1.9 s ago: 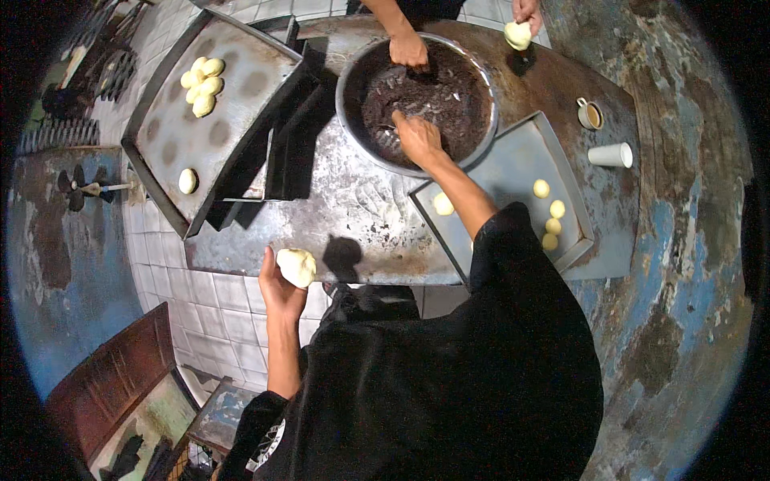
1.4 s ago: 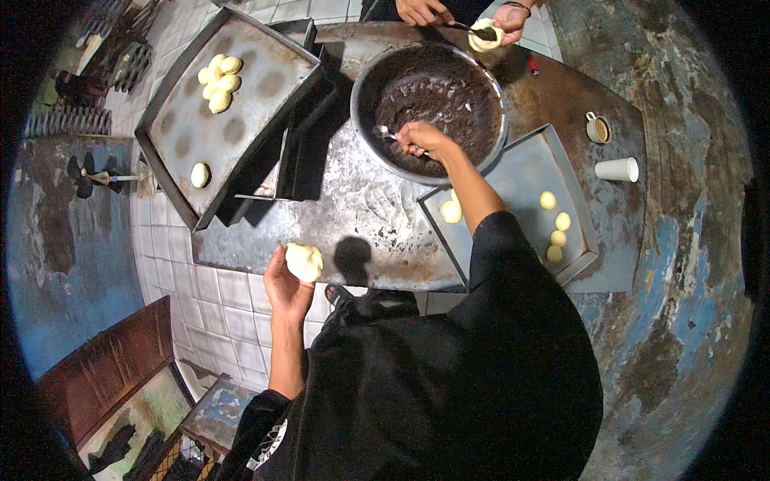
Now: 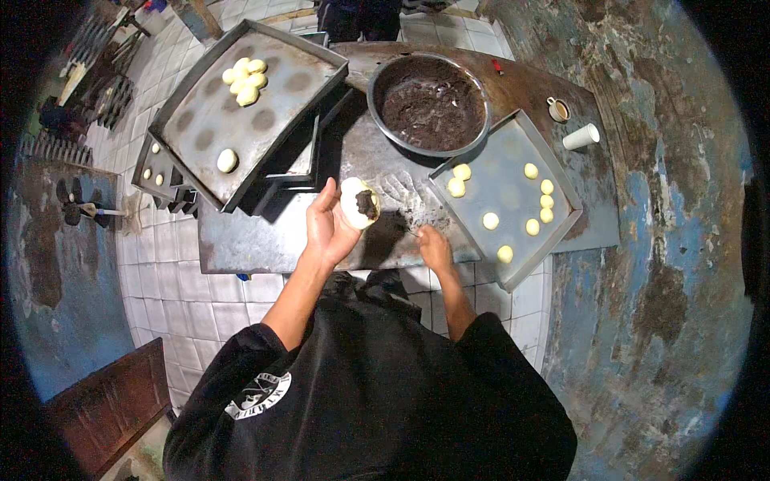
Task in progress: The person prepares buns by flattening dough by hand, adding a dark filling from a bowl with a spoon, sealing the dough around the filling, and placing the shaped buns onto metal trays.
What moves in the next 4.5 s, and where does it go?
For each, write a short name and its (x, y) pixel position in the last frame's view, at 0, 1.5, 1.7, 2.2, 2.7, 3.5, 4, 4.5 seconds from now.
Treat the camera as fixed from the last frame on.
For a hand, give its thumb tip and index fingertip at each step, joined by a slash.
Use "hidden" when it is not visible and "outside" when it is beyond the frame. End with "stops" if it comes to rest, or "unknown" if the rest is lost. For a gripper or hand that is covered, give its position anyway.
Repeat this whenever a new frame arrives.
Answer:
metal spoon: (417, 231) (441, 280) (441, 280) hidden hidden hidden hidden hidden
pale yellow dough piece: (359, 203) (414, 240) (420, 248) (399, 245) (336, 227) (193, 139) (196, 141) (198, 143)
left hand: (328, 180)/(353, 179) (395, 234)/(401, 219) (399, 230)/(421, 225) (380, 231)/(394, 221) (312, 205)/(326, 207) (170, 232)/(172, 220) (161, 277)/(163, 271) (160, 261)/(163, 255)
right hand: (416, 232)/(417, 230) (415, 254)/(417, 232) (422, 252)/(429, 228) (413, 255)/(407, 236) (337, 232)/(333, 220) (206, 158)/(191, 141) (184, 150)/(183, 126) (243, 107)/(244, 88)

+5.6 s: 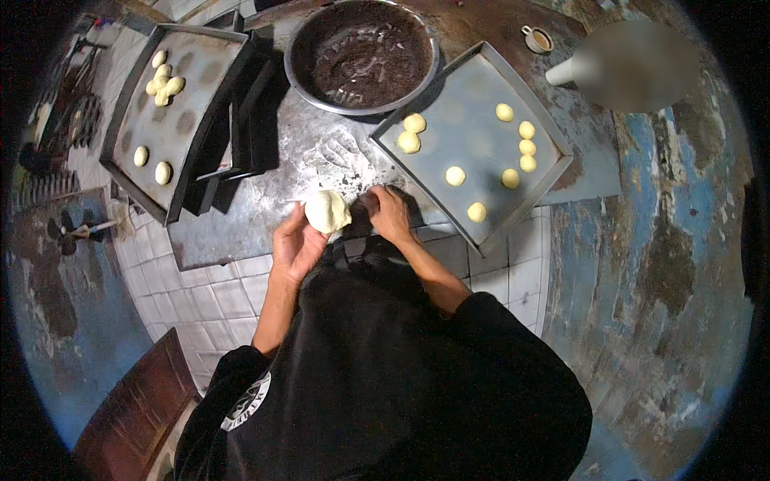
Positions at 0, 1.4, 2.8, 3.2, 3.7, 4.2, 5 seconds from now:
metal spoon: (365, 198) (341, 95) hidden hidden hidden hidden hidden
pale yellow dough piece: (326, 210) (266, 207) (294, 178) (292, 184) (287, 196) (250, 183) (196, 203)
left hand: (292, 203)/(321, 194) (239, 209)/(257, 193) (284, 189)/(269, 167) (260, 185)/(280, 162) (245, 190)/(270, 175) (218, 193)/(229, 177) (137, 220)/(158, 198)
right hand: (367, 199)/(366, 197) (345, 95)/(350, 96) (309, 189)/(300, 176) (284, 178)/(286, 166) (279, 193)/(276, 180) (231, 189)/(234, 179) (168, 223)/(170, 209)

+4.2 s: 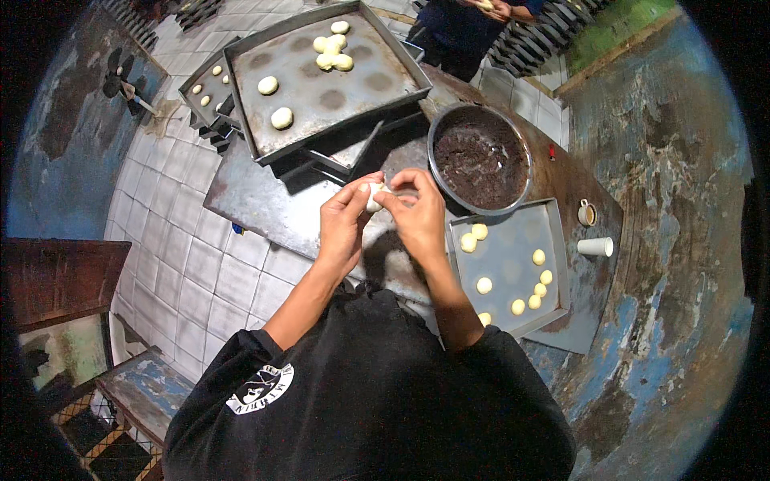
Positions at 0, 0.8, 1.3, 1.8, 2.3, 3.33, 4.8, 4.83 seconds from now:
pale yellow dough piece: (375, 196) (313, 172) (328, 99) stops
pale yellow dough piece: (343, 61) (343, 61) (343, 61) (340, 62) (377, 93) (388, 61) (394, 254) (392, 251)
left hand: (363, 184)/(376, 180) (270, 135)/(299, 138) (197, 169)/(205, 166) (185, 181)/(189, 176) (283, 141)/(295, 145) (241, 159)/(258, 149) (378, 232)/(394, 236) (374, 230)/(392, 235)
right hand: (379, 191)/(385, 186) (284, 165)/(287, 154) (320, 77)/(329, 61) (337, 66)/(346, 55) (392, 87)/(389, 93) (416, 52)/(405, 56) (423, 237)/(406, 244) (425, 240)/(409, 246)

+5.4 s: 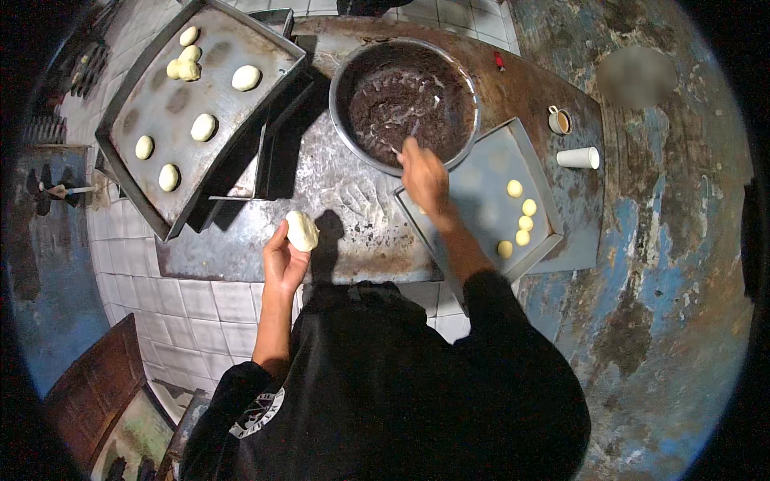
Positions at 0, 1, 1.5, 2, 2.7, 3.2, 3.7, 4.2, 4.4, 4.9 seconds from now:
metal spoon: (401, 155) (375, 216) hidden hidden hidden hidden hidden hidden hidden hidden
pale yellow dough piece: (301, 231) (357, 207) (358, 228) (325, 223) (228, 208) (215, 197) (205, 199) (199, 198) (197, 212) (171, 119)
left hand: (279, 222)/(292, 215) (334, 197)/(354, 191) (335, 235)/(364, 219) (322, 248)/(306, 219) (182, 219)/(191, 215) (165, 215)/(176, 198) (153, 213)/(162, 204) (130, 217)/(151, 211) (120, 235)/(140, 212) (127, 292)/(130, 284)
right hand: (406, 157)/(408, 153) (380, 234)/(388, 230) (386, 227)/(363, 208) (343, 253)/(337, 234) (204, 239)/(195, 218) (183, 216)/(177, 198) (168, 219)/(167, 213) (156, 216)/(153, 189) (159, 239)/(162, 222) (176, 102)/(189, 83)

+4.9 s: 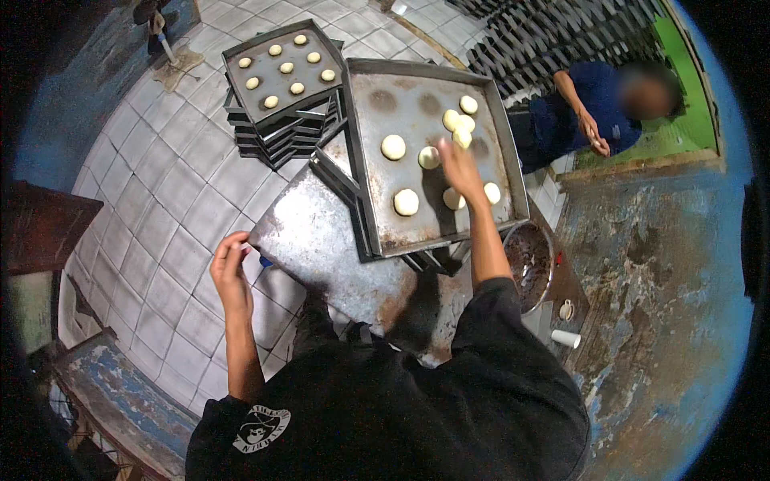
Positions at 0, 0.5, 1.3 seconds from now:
pale yellow dough piece: (462, 138) (463, 132) (497, 329)
left hand: (241, 244)/(250, 238) (230, 249)/(237, 242) (492, 329)/(489, 321)
right hand: (436, 147)/(440, 137) (458, 135)/(465, 126) (500, 319)/(495, 313)

